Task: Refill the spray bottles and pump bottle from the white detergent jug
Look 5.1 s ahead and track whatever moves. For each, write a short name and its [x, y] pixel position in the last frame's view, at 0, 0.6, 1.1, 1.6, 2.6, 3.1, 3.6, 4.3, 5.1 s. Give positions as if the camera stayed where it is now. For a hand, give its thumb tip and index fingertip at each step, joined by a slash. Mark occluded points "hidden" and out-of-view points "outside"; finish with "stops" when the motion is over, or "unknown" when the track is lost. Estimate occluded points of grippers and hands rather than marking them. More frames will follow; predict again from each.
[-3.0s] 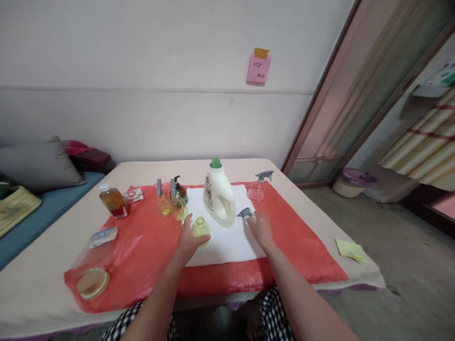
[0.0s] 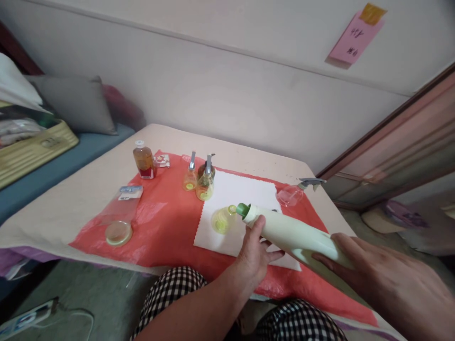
right hand: [322, 266]/[343, 265] [328, 258]/[342, 261] [333, 256]/[342, 260] [333, 255]/[342, 258] unknown

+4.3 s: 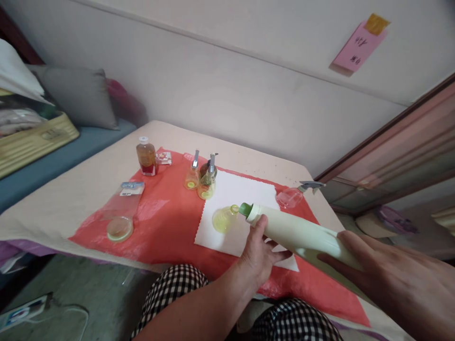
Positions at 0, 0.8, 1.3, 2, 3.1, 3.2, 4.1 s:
right hand: [345, 258]/[351, 263] [348, 261]/[351, 264] [345, 260]/[352, 263] [344, 261]/[351, 264] [345, 258]/[349, 262] [343, 257]/[348, 261] [334, 260]/[346, 262]

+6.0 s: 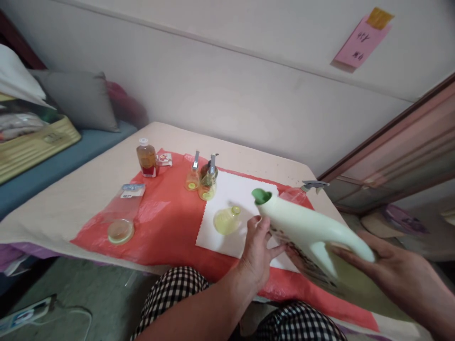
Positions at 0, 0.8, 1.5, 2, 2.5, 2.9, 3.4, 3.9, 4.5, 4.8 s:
white detergent jug: [316, 246] [260, 184] stops
yellow spray bottle body: [226, 221] [226, 221] [225, 221] [237, 228] [259, 240] [257, 234] [263, 234] [278, 256] [270, 234] [287, 242]
grey spray trigger head: hidden hidden [295, 203] [397, 215] [343, 215] [310, 210] [308, 213] [317, 215] [307, 211] [349, 214]
left hand: [264, 217]/[265, 215] [299, 249]/[299, 246] [241, 222]/[236, 212] [252, 238]/[248, 218] [278, 252]/[275, 227] [279, 247]/[271, 219] [278, 249]/[274, 221] [301, 267]/[298, 233] [281, 248]/[271, 216] [291, 230]/[277, 218]

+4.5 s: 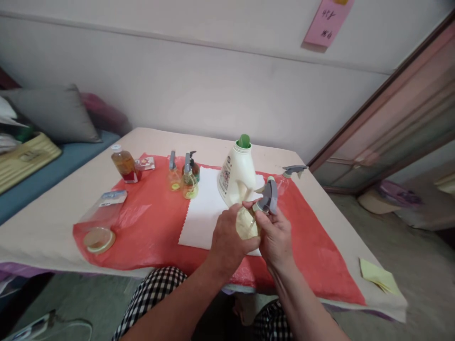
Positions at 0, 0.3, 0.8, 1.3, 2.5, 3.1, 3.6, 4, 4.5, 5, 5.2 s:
yellow spray bottle body: [247, 224] [257, 230] [251, 217] [252, 222] [296, 194] stops
grey spray trigger head: [268, 196] [305, 193] [316, 192] [314, 187] [319, 178] stops
yellow spray bottle body: [190, 188] [190, 188] [190, 188] [190, 188] [190, 188] [193, 184] [195, 182] [246, 228] [252, 230] [264, 264] [259, 246]
grey spray trigger head: [188, 163] [188, 163] [188, 163] [188, 163] [188, 163] [192, 159] [196, 155] [281, 208] [288, 206] [298, 205] [294, 201]
left hand: [253, 236]/[242, 206] [254, 217]/[247, 207] [267, 232]/[244, 205] [256, 216]/[252, 213] [234, 205]/[230, 203] unknown
right hand: [257, 211]/[256, 203] [290, 207]/[287, 200] [302, 200]/[300, 193] [303, 199]/[292, 198] [272, 206]/[283, 192] [240, 218]/[240, 208] [236, 216]/[237, 203] [259, 215]/[257, 206] [273, 211]/[263, 206] [299, 215]/[276, 221] [288, 205]/[272, 211]

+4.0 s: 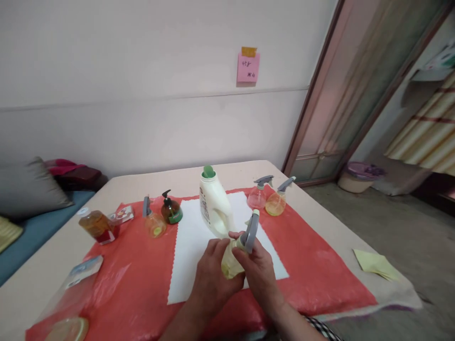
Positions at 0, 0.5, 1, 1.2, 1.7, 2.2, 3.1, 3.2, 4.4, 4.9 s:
white detergent jug: [215, 203] [215, 203] [215, 203] [215, 203] [215, 203] [215, 203] [215, 203] [215, 203] [236, 212] [267, 265]
yellow spray bottle body: [232, 260] [238, 261] [253, 302] [246, 280] [251, 284] [240, 269] [201, 248] [202, 248] [196, 251] [196, 251]
grey spray trigger head: [251, 232] [256, 228] [258, 228] [259, 222] [251, 223] [255, 222] [252, 223] [245, 234] hidden hidden
left hand: [237, 267]/[234, 242] [250, 272]/[239, 242] [253, 274]/[254, 274] [243, 258]/[242, 254] [260, 290]/[255, 252] [249, 267]/[233, 240] [201, 252]/[195, 237] [202, 251]/[198, 238] [234, 243]/[215, 226] [223, 241]/[226, 236]
right hand: [233, 246]/[233, 235] [244, 238]/[238, 234] [261, 239]/[247, 250] [255, 228]/[246, 237] [250, 233]/[241, 241] [246, 228]/[240, 236] [251, 227]/[257, 231] [248, 232]/[252, 234] [247, 228]/[252, 224] [278, 276]/[296, 268]

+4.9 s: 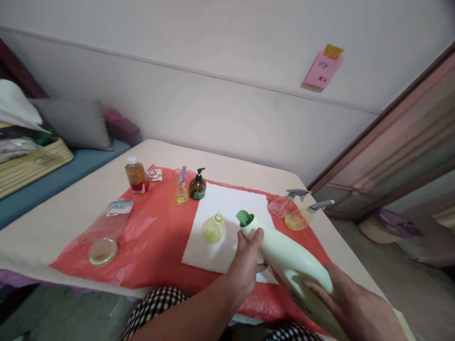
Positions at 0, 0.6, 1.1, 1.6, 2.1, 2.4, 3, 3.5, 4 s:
white detergent jug: [293, 267] [280, 254] [279, 252] [279, 250] [278, 248] stops
left hand: [259, 230]/[254, 228] [242, 225]/[243, 222] [239, 226]/[244, 224] [240, 224]/[243, 224] [238, 223]/[244, 223] stops
right hand: [305, 280]/[321, 281] [290, 272]/[309, 276] [302, 273]/[310, 275] [299, 272]/[308, 272] [298, 268]/[307, 270] [300, 267]/[308, 269] [303, 263]/[306, 269] [303, 259]/[305, 266] [302, 260]/[305, 265]

